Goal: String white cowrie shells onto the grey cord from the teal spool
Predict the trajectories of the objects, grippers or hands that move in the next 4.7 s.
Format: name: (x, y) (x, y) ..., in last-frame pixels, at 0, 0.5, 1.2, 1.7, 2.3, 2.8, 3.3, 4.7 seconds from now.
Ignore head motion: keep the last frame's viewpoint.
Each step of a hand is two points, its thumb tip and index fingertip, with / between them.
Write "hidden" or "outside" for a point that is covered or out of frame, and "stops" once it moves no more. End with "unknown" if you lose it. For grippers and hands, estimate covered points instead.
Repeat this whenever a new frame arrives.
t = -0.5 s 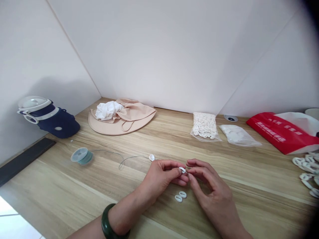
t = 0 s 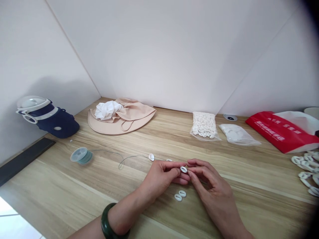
white cowrie shell: (184, 169) (184, 172) (178, 173) (179, 170) (180, 165) (182, 165) (184, 167) (184, 170)
left hand: (185, 170)/(190, 165) (190, 170)/(192, 167) (187, 166)/(187, 174) (186, 170)/(185, 177) (183, 163)/(187, 162) (186, 166)/(185, 164) (187, 167)/(186, 165) (187, 169)/(192, 162)
right hand: (191, 173)/(187, 174) (190, 173)/(186, 174) (193, 172)/(190, 173) (191, 177)/(187, 166) (194, 171)/(193, 173) (194, 173)/(193, 175) (193, 173)/(191, 175) (189, 175)/(185, 173)

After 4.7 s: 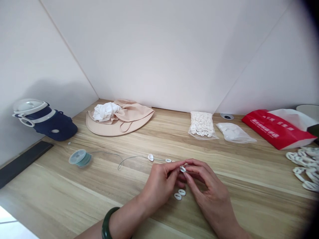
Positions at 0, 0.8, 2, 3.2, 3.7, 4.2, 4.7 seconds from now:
left hand: (185, 168)/(191, 160) (179, 168)/(183, 152) (195, 172)/(192, 171) (190, 169)/(187, 162) (190, 171)/(188, 163) stops
right hand: (188, 174)/(184, 171) (187, 171)/(185, 167) (195, 166)/(190, 167) (192, 171)/(187, 173) (191, 172)/(186, 174) (192, 171)/(187, 169) (192, 172)/(186, 174)

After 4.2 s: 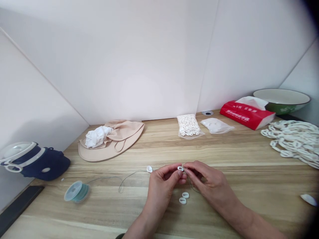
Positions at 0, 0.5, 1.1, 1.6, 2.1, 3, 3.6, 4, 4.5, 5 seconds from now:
white cowrie shell: (180, 169) (180, 169) (181, 169) (182, 170) (182, 170) (184, 173) (188, 169) (191, 167) hidden hidden
left hand: (184, 170)/(183, 165) (185, 171)/(183, 165) (185, 171)/(183, 166) (185, 172)/(184, 166) (187, 173)/(184, 166) (183, 168)/(189, 172) (168, 158)/(172, 162) (172, 162)/(176, 165) (179, 169)/(184, 173) (191, 207)/(187, 191)
right hand: (187, 171)/(182, 170) (188, 172)/(183, 175) (188, 173)/(183, 175) (189, 172)/(184, 175) (188, 173)/(184, 175) (186, 174)/(182, 170) (188, 170)/(186, 168) (194, 167)/(187, 161) (182, 171)/(184, 173) (191, 160)/(192, 162)

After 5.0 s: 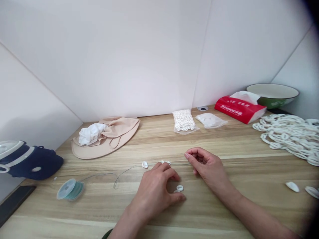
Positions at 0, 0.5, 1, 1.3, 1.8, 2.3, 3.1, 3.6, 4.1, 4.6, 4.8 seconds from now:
white cowrie shell: (180, 188) (171, 165) (171, 162) (172, 162) (173, 163) (174, 164) (174, 165) (175, 165) (176, 166) (178, 169) (178, 170)
white cowrie shell: (176, 192) (166, 186) stops
left hand: (184, 199)/(181, 184) (175, 167)/(174, 165) (173, 162)/(174, 158) (174, 161)/(174, 157) (173, 162)/(176, 158) (174, 164)/(177, 158) (177, 165)/(177, 159) (176, 165)/(177, 165) (172, 164)/(174, 167) (174, 164)/(176, 167) (173, 161)/(175, 165)
right hand: (185, 154)/(186, 157) (182, 158)/(184, 162) (181, 163)/(185, 168) (181, 163)/(185, 168) (180, 163)/(184, 168) (178, 164)/(178, 168) (179, 167)/(176, 169) (177, 166)/(176, 168) (178, 165)/(175, 167) (177, 165)/(175, 166) (177, 165)/(177, 168)

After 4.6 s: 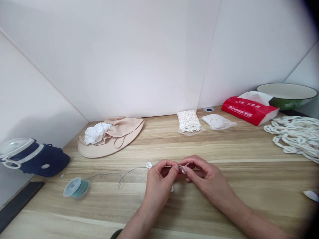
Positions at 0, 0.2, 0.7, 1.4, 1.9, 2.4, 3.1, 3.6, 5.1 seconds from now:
white cowrie shell: (183, 171) (184, 173) (185, 170) (179, 165) (178, 165) (178, 164) (179, 165) (180, 166) (185, 168)
left hand: (180, 165)/(181, 169) (179, 163)/(181, 167) (187, 171)/(186, 167) (183, 168)/(181, 164) (181, 165)/(181, 166) (182, 165)/(180, 159) (183, 167)/(178, 157) (183, 167)/(179, 157) (179, 164)/(177, 155)
right hand: (183, 167)/(181, 168) (183, 167)/(183, 170) (185, 163)/(186, 168) (191, 156)/(188, 161) (185, 169)/(182, 173) (186, 164)/(186, 168) (185, 168)/(184, 172) (185, 168)/(184, 171) (185, 170)/(183, 167)

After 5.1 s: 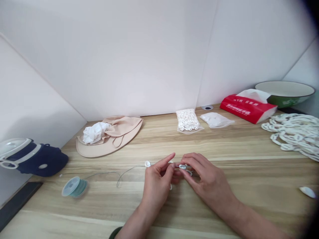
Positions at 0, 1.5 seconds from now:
white cowrie shell: (183, 167) (171, 165)
left hand: (177, 163)/(175, 153) (170, 159)/(175, 153)

